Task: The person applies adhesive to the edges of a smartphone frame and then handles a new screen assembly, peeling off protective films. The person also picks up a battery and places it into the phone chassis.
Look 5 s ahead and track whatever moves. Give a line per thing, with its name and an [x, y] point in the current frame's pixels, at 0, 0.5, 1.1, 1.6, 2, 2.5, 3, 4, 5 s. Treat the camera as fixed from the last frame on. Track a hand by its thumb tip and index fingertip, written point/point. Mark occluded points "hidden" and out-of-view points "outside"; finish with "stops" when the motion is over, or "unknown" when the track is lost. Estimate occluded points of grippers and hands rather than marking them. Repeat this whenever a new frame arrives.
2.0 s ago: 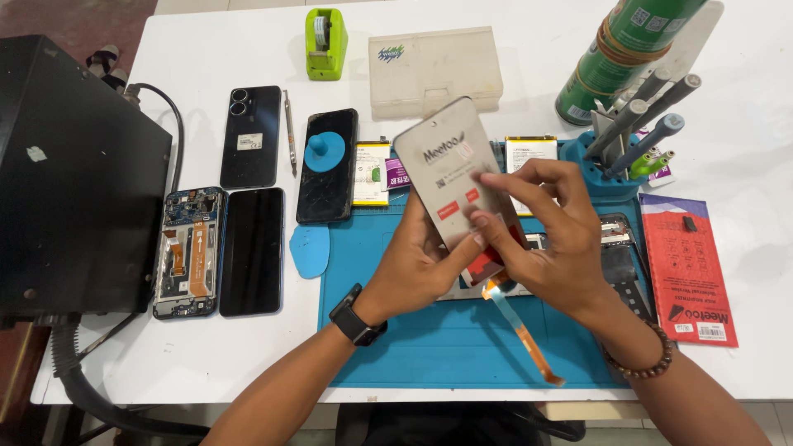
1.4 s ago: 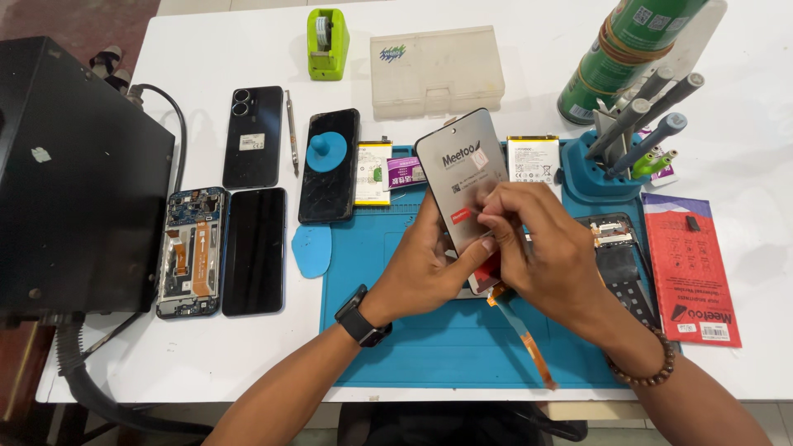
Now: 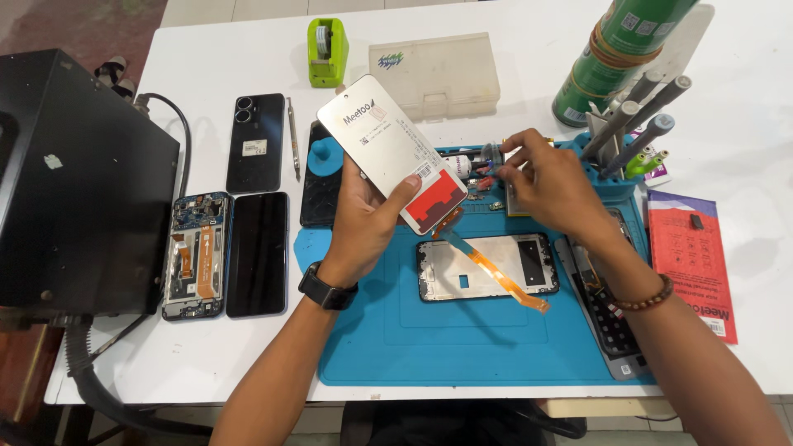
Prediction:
Meetoo screen assembly with orange flex cable: [392, 154] [397, 153] [406, 154] [418, 162] [418, 162] [420, 165] [423, 169] [421, 164] [414, 158]
red protective film: [432, 201] [439, 202] [447, 208] [457, 222] [461, 221] [463, 224] [466, 226] [465, 223] [461, 220]
left hand: [414, 182]/[375, 127] [420, 183]/[384, 124] [426, 190]/[396, 131] [442, 206]/[420, 150] [446, 207]/[424, 156] [449, 208]/[427, 158] [450, 211]/[430, 163] [451, 212]/[428, 157] [438, 200]/[414, 145]
right hand: [507, 169]/[509, 149] [489, 174]/[491, 166] [490, 199]/[477, 187] [472, 209]/[477, 188] [476, 205]/[480, 185] [477, 206]/[480, 190] [476, 207]/[481, 195] [480, 209]/[491, 191] [494, 222]/[495, 210]

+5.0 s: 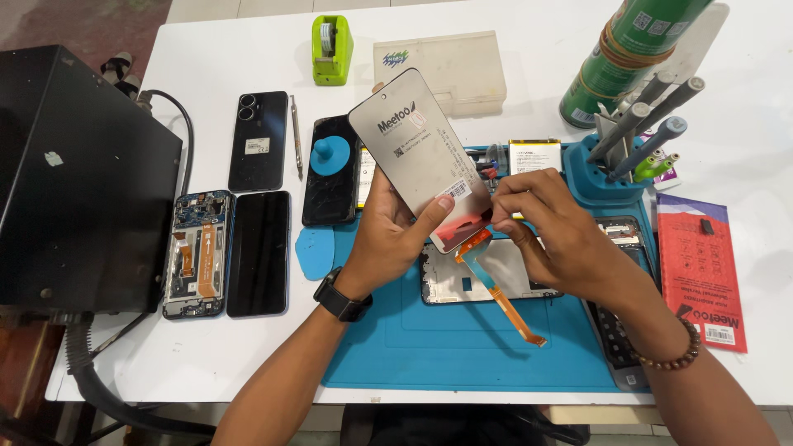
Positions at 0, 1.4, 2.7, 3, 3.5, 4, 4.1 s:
Meetoo screen assembly with orange flex cable: [420, 161] [389, 150] [373, 217] [361, 216] [360, 208] [357, 190] [359, 186]
silver phone midframe with black rim: [489, 273] [489, 273] [491, 276] [494, 263] [512, 233] [526, 210] [530, 207]
red protective film: [467, 224] [510, 165] stops
left hand: [444, 203]/[420, 148] [401, 182]/[400, 141] [328, 204]/[403, 205] [311, 205]/[396, 202] [305, 203]/[393, 189] [298, 186]/[391, 171] [300, 182]/[397, 167]
right hand: [501, 227]/[502, 215] [530, 157]/[535, 153] [582, 265]/[571, 232] [592, 237]/[568, 224] [633, 196]/[569, 178] [640, 189]/[587, 182] [642, 186]/[588, 178]

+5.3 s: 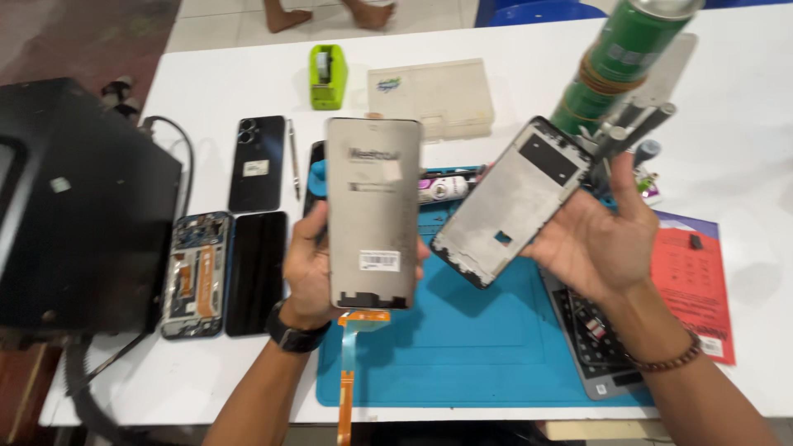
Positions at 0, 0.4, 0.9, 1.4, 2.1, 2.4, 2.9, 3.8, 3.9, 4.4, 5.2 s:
Meetoo screen assembly with orange flex cable: [373, 213] [390, 218] [401, 227] [405, 234] [406, 236] [404, 238] [410, 239] [408, 237] [408, 236] [391, 226] [324, 199]
silver phone midframe with black rim: [512, 202] [498, 222] [500, 217] [504, 217] [506, 217] [505, 218] [507, 217] [507, 217] [509, 215] [512, 209] [497, 207]
left hand: [317, 202]/[406, 199] [336, 206]/[415, 199] [357, 211]/[430, 205] [390, 243]/[431, 210] [372, 226]/[433, 210] [362, 219]/[432, 208] [390, 239]/[435, 214] [391, 243]/[426, 207] [399, 274]/[428, 208] [371, 239]/[415, 203] [277, 217]/[341, 158]
right hand: [633, 150]/[502, 158] [618, 159]/[494, 173] [621, 154]/[494, 170] [624, 157]/[500, 169] [625, 156]/[499, 167] [626, 155]/[498, 168] [627, 152]/[504, 169] [627, 154]/[501, 168] [632, 153]/[508, 167] [645, 150]/[517, 161] [607, 167]/[500, 160]

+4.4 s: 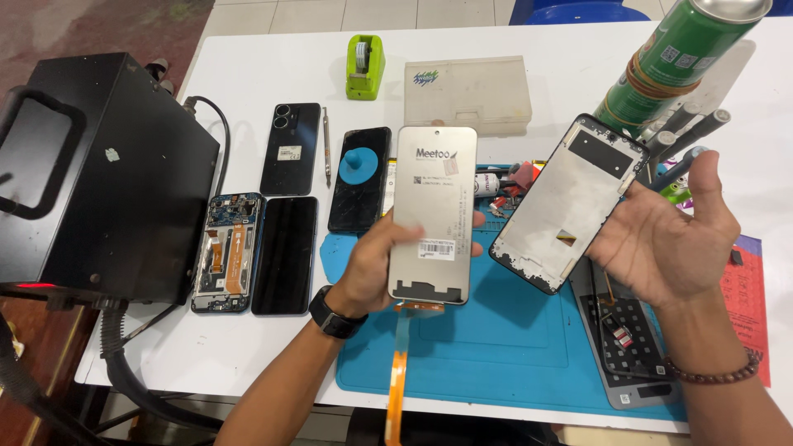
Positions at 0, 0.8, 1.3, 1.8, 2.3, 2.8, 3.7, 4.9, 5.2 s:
Meetoo screen assembly with orange flex cable: [432, 214] [372, 182] [339, 185] [357, 209] [355, 211] [361, 213] [420, 254] [484, 312] [482, 311]
silver phone midframe with black rim: [566, 203] [548, 200] [549, 201] [559, 192] [561, 182] [560, 184] [567, 196] [556, 206] [555, 206]
left hand: [414, 225]/[457, 193] [329, 194]/[390, 143] [357, 231]/[338, 140] [406, 262]/[349, 160] [404, 269]/[343, 163] [408, 268]/[353, 165] [462, 306]/[404, 197] [502, 330]/[466, 237] [498, 329]/[463, 237]
right hand: [712, 151]/[565, 158] [669, 167]/[548, 157] [673, 170]/[554, 152] [684, 167]/[576, 140] [701, 167]/[589, 138] [668, 165]/[591, 142] [580, 194]/[574, 163] [593, 179]/[563, 164] [590, 180]/[557, 165]

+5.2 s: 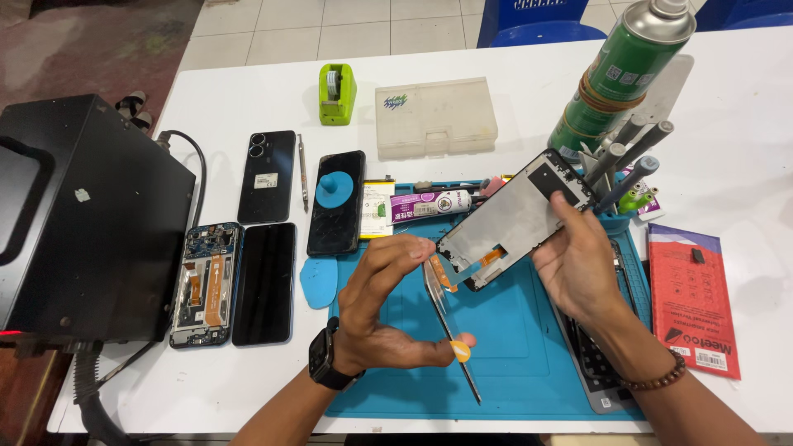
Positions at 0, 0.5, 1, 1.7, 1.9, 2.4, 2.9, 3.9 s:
Meetoo screen assembly with orange flex cable: [450, 327] [452, 324] [451, 310] [427, 279] [427, 292] [435, 269] [477, 224] [502, 219]
silver phone midframe with black rim: [517, 219] [523, 216] [513, 213] [504, 225] [506, 224] [505, 221] [531, 203] [506, 224]
left hand: [468, 344]/[426, 257] [469, 338]/[428, 254] [469, 328]/[423, 245] [455, 322]/[393, 233] [456, 325]/[394, 236] [459, 317]/[397, 220] [485, 281]/[448, 207] [504, 269]/[486, 202]
right hand: [546, 193]/[516, 180] [525, 209]/[518, 184] [630, 184]/[533, 165] [599, 196]/[533, 171] [600, 194]/[530, 169] [597, 194]/[525, 172] [588, 198]/[518, 186] [591, 202]/[524, 189]

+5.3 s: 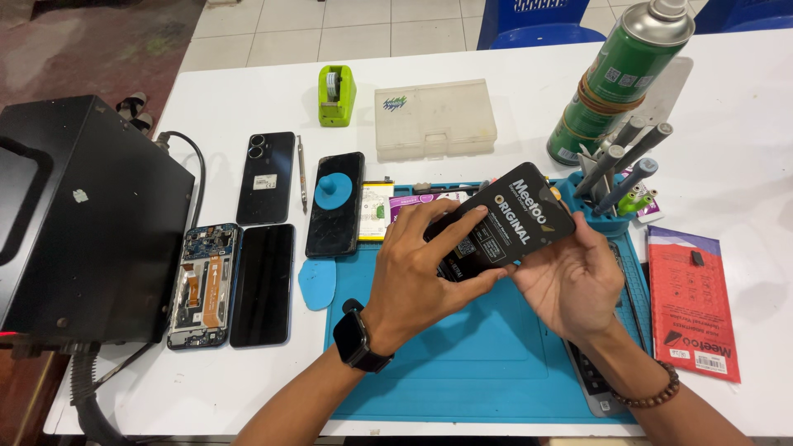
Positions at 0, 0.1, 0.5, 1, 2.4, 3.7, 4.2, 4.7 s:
Meetoo screen assembly with orange flex cable: [496, 227] [495, 227] [496, 227] [492, 229] [503, 211] [486, 224] [485, 225] [481, 234]
silver phone midframe with black rim: [499, 232] [499, 232] [499, 231] [495, 232] [503, 215] [487, 227] [485, 226] [480, 219]
left hand: [498, 276]/[482, 211] [496, 275]/[481, 211] [491, 271]/[483, 210] [488, 271]/[483, 215] [428, 245]/[432, 218] [421, 229]/[416, 235] [419, 227]/[413, 236] [427, 233]/[403, 243]
right hand: [582, 212]/[518, 195] [587, 213]/[521, 193] [539, 224]/[534, 204] [536, 219]/[533, 212] [568, 196]/[564, 190] [544, 207]/[543, 201] [540, 211]/[540, 202] [522, 228]/[528, 211]

